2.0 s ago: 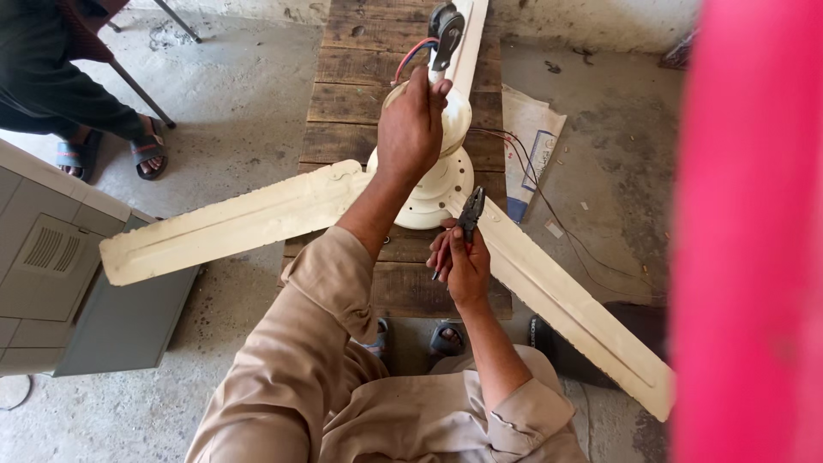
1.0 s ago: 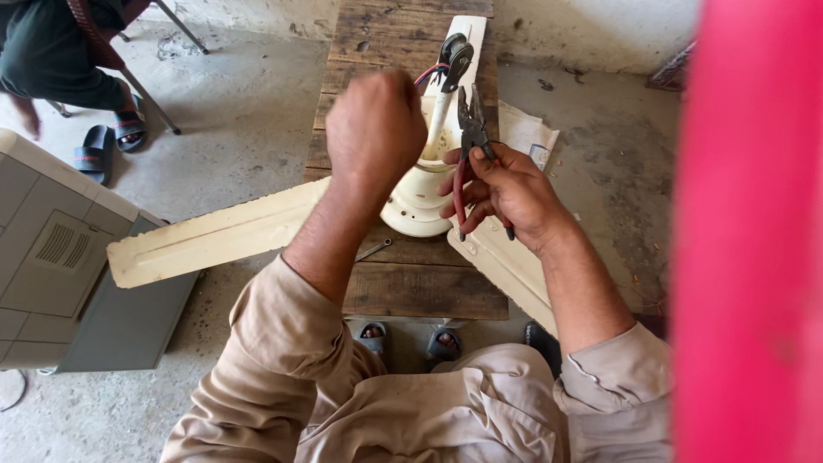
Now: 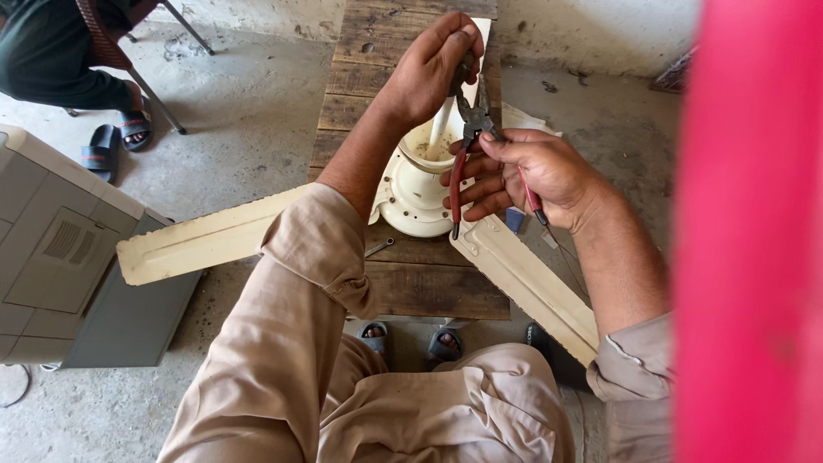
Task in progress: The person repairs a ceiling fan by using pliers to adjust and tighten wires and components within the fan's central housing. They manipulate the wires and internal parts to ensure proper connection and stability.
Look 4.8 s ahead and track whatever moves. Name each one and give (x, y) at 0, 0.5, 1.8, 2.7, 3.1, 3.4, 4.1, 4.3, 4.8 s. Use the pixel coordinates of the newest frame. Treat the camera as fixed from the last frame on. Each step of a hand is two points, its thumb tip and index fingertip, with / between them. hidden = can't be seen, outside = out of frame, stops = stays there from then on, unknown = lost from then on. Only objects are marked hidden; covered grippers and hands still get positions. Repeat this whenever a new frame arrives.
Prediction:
red-handled pliers: (477, 135) (470, 132) (483, 127) (504, 126) (513, 122) (515, 118) (514, 131) (517, 126) (508, 136)
left hand: (465, 28)/(475, 51) (477, 37)/(486, 58) (464, 66)/(478, 36) (482, 67)/(489, 39) (481, 70)/(490, 37) (474, 72)/(482, 35) (473, 60)/(480, 26) (470, 60)/(477, 25) (465, 77)/(476, 43)
right hand: (485, 135)/(453, 153) (477, 129)/(443, 150) (488, 124)/(460, 146) (502, 131)/(495, 145) (510, 128)/(506, 144) (513, 113)/(521, 130) (513, 138)/(514, 145) (515, 131)/(511, 144) (506, 143)/(502, 155)

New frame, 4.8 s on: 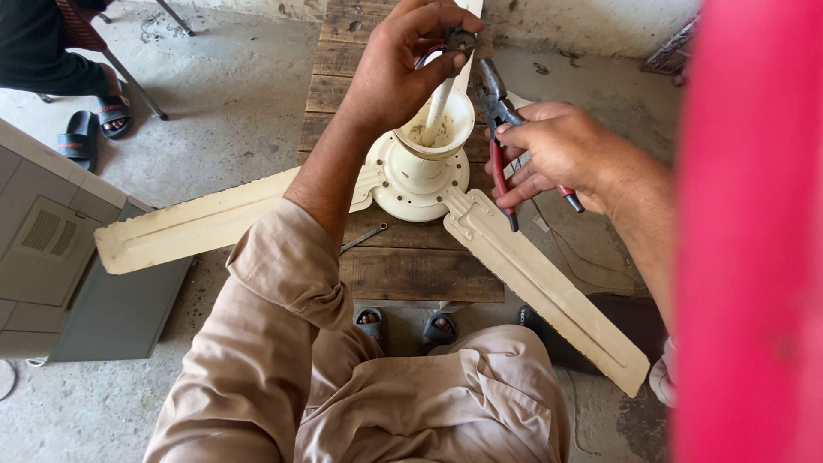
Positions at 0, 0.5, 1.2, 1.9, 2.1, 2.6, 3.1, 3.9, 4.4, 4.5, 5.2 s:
red-handled pliers: (505, 122) (507, 117) (501, 111) (495, 114) (498, 113) (504, 109) (504, 107) (528, 60) (543, 51) (544, 52) (494, 163)
left hand: (461, 60)/(473, 23) (459, 54)/(467, 33) (462, 52)/(467, 35) (463, 63)/(467, 39) (463, 61)/(468, 39) (464, 63)/(468, 41) (461, 64)/(465, 41) (451, 67)/(463, 39) (455, 71)/(443, 51) stops
right hand: (504, 129)/(499, 142) (504, 121)/(499, 137) (497, 115)/(497, 130) (492, 118)/(483, 141) (495, 116)/(488, 144) (496, 115)/(502, 142) (495, 119)/(506, 140) (482, 60)/(502, 57) (485, 58)/(518, 47) (486, 58)/(520, 45) (483, 174)/(477, 167)

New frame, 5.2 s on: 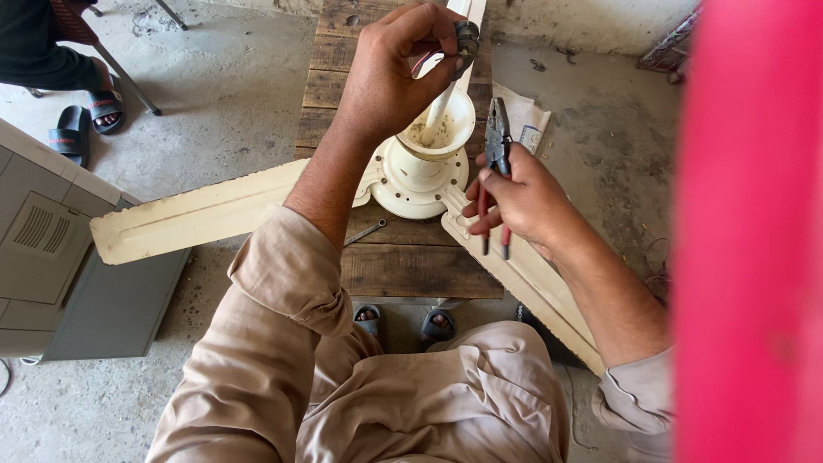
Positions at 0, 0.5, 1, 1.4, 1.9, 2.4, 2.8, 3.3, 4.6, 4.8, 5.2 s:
red-handled pliers: (496, 161) (482, 137) (487, 124) (479, 124) (481, 118) (484, 116) (481, 114) (531, 94) (532, 54) stops
left hand: (457, 60)/(447, 46) (458, 61)/(448, 47) (460, 57)/(448, 45) (459, 55)/(449, 41) (462, 58)/(449, 44) (462, 58)/(449, 44) (461, 56)/(450, 40) (457, 55)/(449, 41) (460, 51)/(457, 30) (464, 48)/(457, 36) (464, 52)/(458, 41)
right hand: (485, 171)/(479, 165) (480, 168)/(464, 143) (484, 152)/(464, 134) (476, 149)/(460, 134) (472, 130)/(468, 136) (470, 123)/(470, 117) (473, 126)/(468, 123) (506, 94)/(518, 70) (473, 58)/(515, 33) (479, 57)/(516, 37) (479, 57)/(516, 43)

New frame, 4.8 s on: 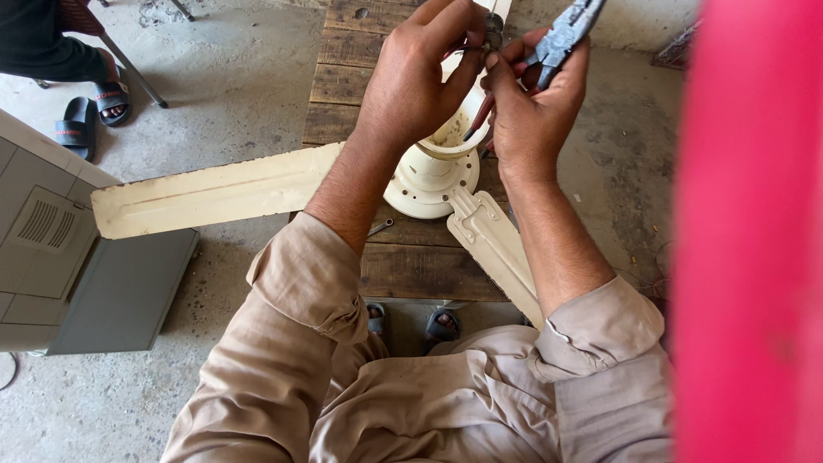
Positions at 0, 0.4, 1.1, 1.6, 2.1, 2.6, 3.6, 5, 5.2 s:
red-handled pliers: (550, 51) (549, 57) (487, 210) (513, 136) (516, 128) (513, 124) (513, 127) (514, 134) (527, 112)
right hand: (493, 55)/(533, 35) (494, 55)/(532, 41) (475, 213)/(461, 212) (509, 153)/(493, 152) (514, 137)/(497, 147) (504, 133)/(491, 148) (500, 139)/(493, 158) (506, 143)/(489, 138) (516, 125)/(500, 118)

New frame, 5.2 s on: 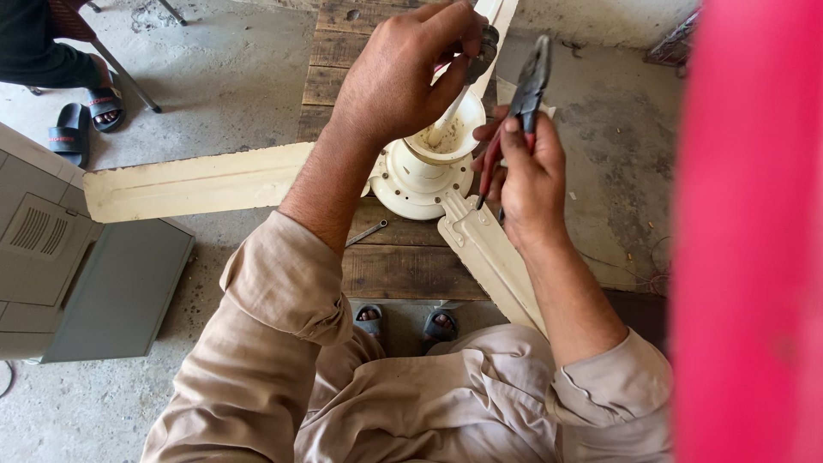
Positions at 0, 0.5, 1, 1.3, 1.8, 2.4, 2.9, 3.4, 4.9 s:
red-handled pliers: (522, 109) (485, 138) (478, 180) (483, 175) (494, 103) (512, 73) (498, 76) (498, 89) (409, 274)
cream three-blade ceiling fan: (423, 170) (420, 170) (422, 173) (426, 169) (421, 163) (418, 155) (418, 155) (410, 155) hidden
left hand: (467, 52)/(468, 43) (470, 54)/(476, 3) (471, 50)/(460, 4) (461, 35)/(439, 1) (463, 37)/(440, 4) (467, 38)/outside stops
right hand: (511, 123)/(496, 115) (487, 149)/(459, 139) (478, 187)/(451, 179) (483, 185)/(462, 181) (487, 122)/(479, 133) (503, 91)/(511, 110) (497, 120)/(521, 97) (494, 130)/(493, 116) (422, 303)/(428, 286)

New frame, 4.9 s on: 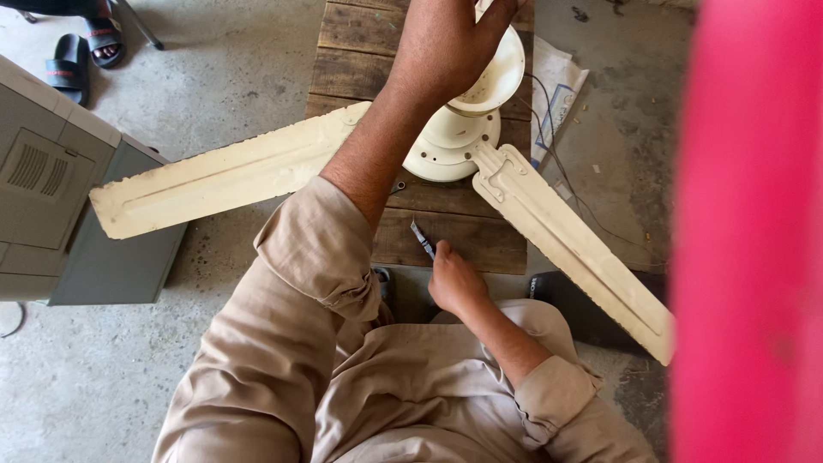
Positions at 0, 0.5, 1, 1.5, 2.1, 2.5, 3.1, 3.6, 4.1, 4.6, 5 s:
red-handled pliers: (426, 244) (424, 246) (425, 246) (450, 228) (450, 225) (450, 222) (437, 222) (435, 222) stops
right hand: (438, 272)/(444, 256) (435, 277)/(441, 254) (440, 273)/(443, 245) (453, 253)/(463, 239) (454, 251)/(463, 237) (445, 247)/(447, 234) (428, 245)/(427, 234) (428, 244)/(427, 232) (426, 243)/(424, 232) stops

